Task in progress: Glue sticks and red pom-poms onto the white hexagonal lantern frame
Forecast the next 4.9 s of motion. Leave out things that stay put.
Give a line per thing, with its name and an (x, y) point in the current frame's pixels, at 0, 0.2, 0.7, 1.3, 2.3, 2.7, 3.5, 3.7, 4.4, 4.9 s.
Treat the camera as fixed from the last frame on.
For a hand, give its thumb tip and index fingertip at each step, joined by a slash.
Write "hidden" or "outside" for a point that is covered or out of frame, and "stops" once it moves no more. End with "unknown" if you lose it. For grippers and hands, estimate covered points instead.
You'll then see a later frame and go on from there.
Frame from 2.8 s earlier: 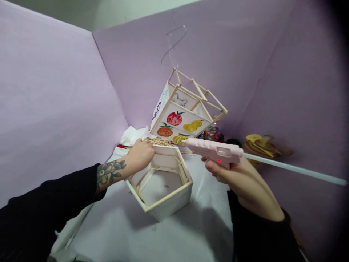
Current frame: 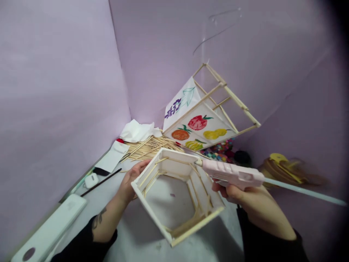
pink hot glue gun: (233, 175) (231, 175) (235, 178) (235, 173) (247, 188) (241, 199) (256, 186) (259, 191) (250, 205) (240, 211)
white paper-covered lantern frame: (176, 195) (177, 197) (176, 195) (174, 193) (193, 225) (186, 213) (182, 218) stops
short wooden stick: hidden hidden hidden hidden hidden hidden hidden (135, 176) (178, 177) (178, 187)
left hand: (138, 166)/(153, 161) (137, 168)/(152, 162) (129, 171)/(148, 161) (120, 202)/(134, 177) (161, 239)/(173, 231) (133, 185)/(147, 181) (131, 179)/(130, 182) (138, 174)/(136, 175) (187, 181)/(177, 176) (186, 193)/(182, 192)
right hand: (222, 185)/(214, 181) (217, 185)/(214, 185) (216, 188)/(214, 188) (218, 185)/(213, 179) (242, 210)/(223, 193) (230, 218)/(225, 210) (238, 197)/(225, 184) (235, 203)/(226, 184) (225, 214)/(225, 204) (213, 215)/(219, 217)

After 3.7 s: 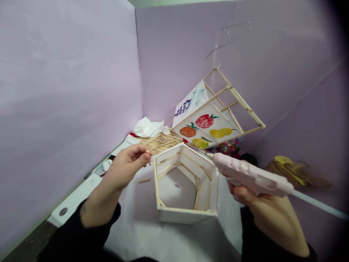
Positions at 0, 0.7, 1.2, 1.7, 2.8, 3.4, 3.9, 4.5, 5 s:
pink hot glue gun: (252, 177) (242, 184) (233, 188) (234, 187) (229, 193) (223, 190) (220, 190) (293, 180) (326, 191)
short wooden stick: (149, 157) (184, 159) (183, 167) (185, 168) (178, 158) (178, 158) (177, 158) hidden hidden
left hand: (152, 154)/(149, 158) (191, 161)/(183, 160) (190, 170)/(187, 171) (191, 171)/(188, 168) (184, 157)/(169, 153) (184, 156)/(168, 155) (184, 156)/(165, 155) (181, 157)/(183, 153) (184, 150)/(186, 152)
right hand: (230, 184)/(225, 172) (220, 188)/(222, 185) (210, 188)/(215, 193) (211, 187)/(216, 194) (207, 195)/(214, 201) (206, 192)/(212, 199) (203, 194)/(210, 201) (257, 182)/(255, 178) (283, 190)/(275, 181)

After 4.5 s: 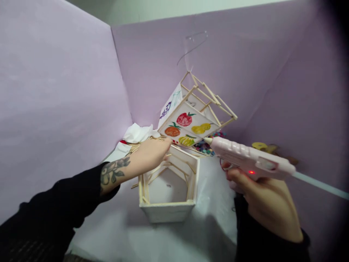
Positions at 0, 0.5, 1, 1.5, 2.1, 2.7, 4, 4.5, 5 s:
pink hot glue gun: (251, 160) (270, 164) (265, 163) (263, 163) (260, 163) (258, 163) (257, 163) (256, 163) (251, 161)
left hand: (165, 156)/(166, 152) (168, 149)/(172, 151) stops
right hand: (225, 167)/(225, 164) (238, 169)/(236, 163) (236, 170)/(230, 158) (234, 170)/(233, 165) (234, 170)/(233, 168) (230, 170)/(230, 166) (229, 170)/(229, 167) (229, 171)/(230, 167) (227, 169)/(226, 163)

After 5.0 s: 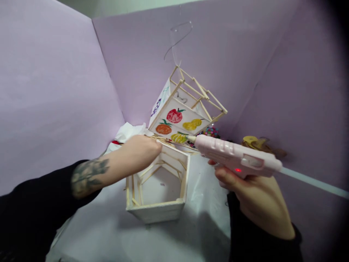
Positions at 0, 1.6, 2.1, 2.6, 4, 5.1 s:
pink hot glue gun: (237, 156) hidden hidden hidden (184, 178) (175, 184)
short wooden stick: hidden hidden (117, 166) (118, 157) (144, 162) (136, 159)

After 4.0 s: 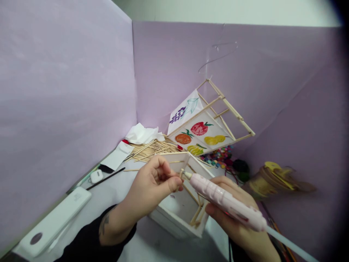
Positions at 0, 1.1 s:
pink hot glue gun: (226, 202) (220, 208)
short wooden stick: (181, 175) (174, 170)
left hand: (183, 178)/(167, 175) (178, 171)/(159, 164)
right hand: (203, 201)/(209, 203) (200, 211)/(207, 212)

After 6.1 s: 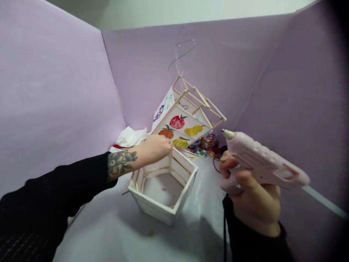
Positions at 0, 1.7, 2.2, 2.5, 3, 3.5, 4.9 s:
pink hot glue gun: (262, 162) (195, 161) (207, 172) (214, 178) (222, 185) hidden hidden
white paper-covered lantern frame: (163, 186) (158, 181) (154, 181) (154, 181) (154, 181) (154, 181) (155, 199)
left hand: (169, 148)/(168, 147) (125, 183)/(132, 184) (118, 170)/(120, 162) (129, 190)/(129, 190) (128, 169)/(129, 164) (123, 167)/(126, 165) (135, 176)/(143, 178)
right hand: (240, 169)/(230, 163) (186, 170)/(184, 173) unknown

